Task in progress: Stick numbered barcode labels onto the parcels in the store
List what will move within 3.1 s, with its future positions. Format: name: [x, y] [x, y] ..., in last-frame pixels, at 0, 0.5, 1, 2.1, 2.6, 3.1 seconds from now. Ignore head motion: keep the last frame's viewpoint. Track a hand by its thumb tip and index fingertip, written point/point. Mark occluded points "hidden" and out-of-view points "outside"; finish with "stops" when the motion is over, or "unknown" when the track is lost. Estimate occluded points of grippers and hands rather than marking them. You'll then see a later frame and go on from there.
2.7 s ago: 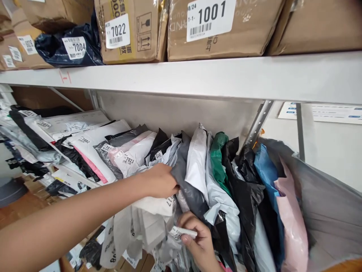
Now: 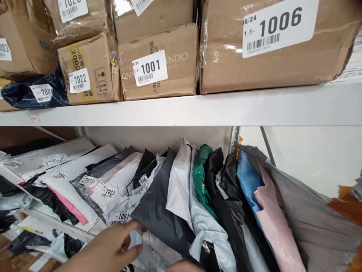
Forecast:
strip of numbered barcode labels: hidden [159, 255] [157, 245] [137, 227] [159, 232] [215, 239]
dark grey mailer bag: [160, 206] [160, 206] [160, 206] [160, 206] [161, 183] [167, 171]
barcode label 1004: hidden [161, 253] [160, 232] [146, 207] [146, 209] hidden
left hand: [141, 241]/[142, 232] [139, 256]/[141, 220] [136, 215]/[125, 228] [147, 201]/[142, 200] [138, 218]/[149, 212] [177, 187]/[167, 191]

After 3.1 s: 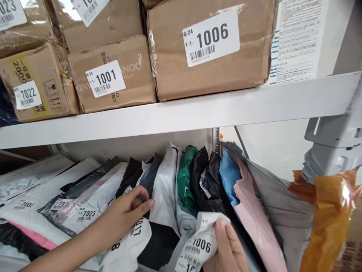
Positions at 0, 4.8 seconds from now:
strip of numbered barcode labels: [199, 246] [221, 234]

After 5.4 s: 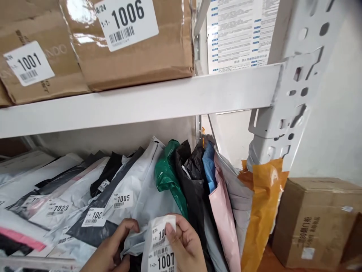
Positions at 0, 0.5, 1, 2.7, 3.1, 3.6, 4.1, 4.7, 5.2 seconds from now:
strip of numbered barcode labels: [161, 249] [156, 266] outside [185, 244] [164, 225] [163, 216] [161, 219] [160, 224] [170, 237]
green mailer bag: [169, 174] [169, 174] [169, 174] [169, 174] [167, 163] [165, 163] [166, 171] stops
barcode label 1006: [162, 233] [156, 243] [142, 243] [147, 236] stops
barcode label 1007: [162, 262] outside outside [187, 226] [166, 192] [162, 187] [159, 191] [157, 192] [161, 186]
barcode label 1008: hidden hidden hidden [188, 256] [165, 213] [162, 203] [161, 203] [160, 207] [171, 213]
barcode label 1009: hidden hidden hidden hidden hidden hidden [160, 236] [157, 245] [167, 258]
right hand: [166, 225]/[159, 225] [163, 230]/[160, 239] [148, 236]/[144, 245] [193, 222]/[186, 220] [176, 189]/[169, 189] [166, 183]/[165, 194] [165, 191]/[158, 198] [162, 218]/[157, 208] [175, 218]/[167, 215]

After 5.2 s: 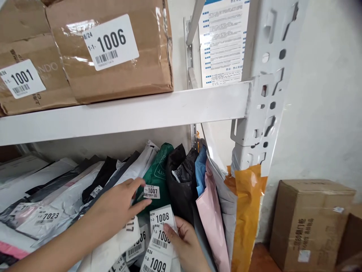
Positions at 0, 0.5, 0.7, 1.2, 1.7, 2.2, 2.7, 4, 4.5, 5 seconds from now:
strip of numbered barcode labels: [159, 243] [156, 243] [153, 242] [154, 245] [153, 244] [153, 241] [157, 236] [191, 231] [182, 232] [173, 233]
used label backing strip: hidden hidden hidden hidden hidden hidden outside hidden [132, 226] [125, 212]
black mailer bag: [181, 189] [181, 189] [181, 189] [181, 189] [181, 189] [181, 189] [181, 189] [181, 189] [181, 189] [169, 181]
barcode label 1008: [161, 218] [158, 208] [154, 208] [153, 209] [154, 212] [157, 213] [164, 200] [198, 211] [187, 219] [175, 227]
barcode label 1009: [156, 264] [154, 256] [152, 256] [151, 261] [152, 259] [156, 240] [159, 224] [189, 225] hidden hidden
barcode label 1010: hidden hidden hidden hidden hidden hidden [154, 246] [186, 244] hidden hidden
left hand: [152, 198]/[146, 190] [153, 231]/[136, 246] [150, 229]/[133, 246] [148, 232]/[135, 250] [148, 236]/[148, 243] [148, 235]/[141, 253] [139, 257]/outside unknown
right hand: [164, 223]/[158, 221] [163, 206]/[156, 211] [158, 205]/[156, 214] [150, 208]/[149, 211] [150, 210]/[149, 210] [146, 211]/[148, 211] [160, 197]/[156, 195] [201, 209]/[200, 194] unknown

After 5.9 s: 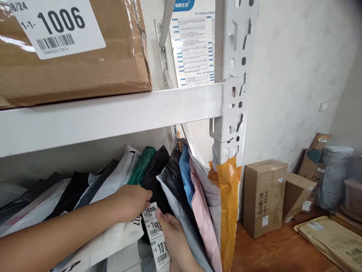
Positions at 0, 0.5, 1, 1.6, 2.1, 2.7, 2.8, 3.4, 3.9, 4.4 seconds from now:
strip of numbered barcode labels: [157, 236] [168, 249] [172, 232] [156, 230] [159, 239] [168, 234] [168, 225] [174, 222] [173, 223] [177, 235]
used label backing strip: [107, 242] [113, 240] [115, 224] [117, 207] [120, 223] [125, 219] [123, 212] [119, 209] [124, 200] [132, 216]
black mailer bag: [156, 181] [159, 185] [155, 164] [155, 164] [155, 164] [155, 164] [155, 164] hidden hidden hidden
light grey mailer bag: [180, 218] [180, 218] [160, 193] [160, 178] [160, 181] [165, 198] stops
crumpled black mailer bag: [173, 178] [173, 178] [173, 178] [173, 178] [173, 178] [174, 176] [174, 168] [156, 171] [158, 165] [163, 169]
barcode label 1009: [154, 227] [170, 237] [176, 212] [161, 195] [160, 200] [162, 199] hidden hidden hidden hidden
barcode label 1010: [159, 249] [166, 264] [172, 231] [163, 208] [168, 211] [175, 215] [178, 195] [179, 187] [168, 191] [173, 201]
left hand: [148, 200]/[144, 206] [155, 193]/[156, 172] [144, 222]/[141, 231] [163, 197]/[152, 195] [153, 196]/[156, 196] [163, 186]/[162, 167] [166, 183]/[172, 172] [158, 208]/[167, 210] [169, 191]/[160, 191] [169, 194]/[165, 198]
right hand: [157, 210]/[157, 226] [167, 249]/[165, 238] [176, 210]/[174, 196] [164, 190]/[158, 197] [158, 203]/[161, 208] [169, 226]/[170, 213] [176, 205]/[175, 197] [180, 190]/[176, 190] [169, 189]/[172, 201] [171, 199]/[176, 207]

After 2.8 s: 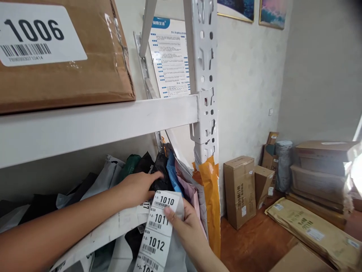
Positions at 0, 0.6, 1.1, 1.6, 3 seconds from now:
strip of numbered barcode labels: [157, 234] [164, 230] [163, 232] [168, 243] [177, 245]
used label backing strip: [105, 233] [100, 230] [106, 218] [117, 235] hidden
crumpled black mailer bag: [161, 174] [143, 179] [146, 173] [150, 177] [159, 193]
barcode label 1010: [166, 201] [167, 193] [156, 198] [161, 209] [156, 213]
left hand: [153, 191]/[159, 179] [146, 219]/[156, 219] [157, 198]/[147, 201] [157, 202]/[153, 207] [145, 242]/[160, 219]
right hand: [165, 211]/[163, 204] [168, 196]/[164, 196] [157, 196]/[160, 208] [159, 207]/[165, 215] [179, 237]/[181, 219]

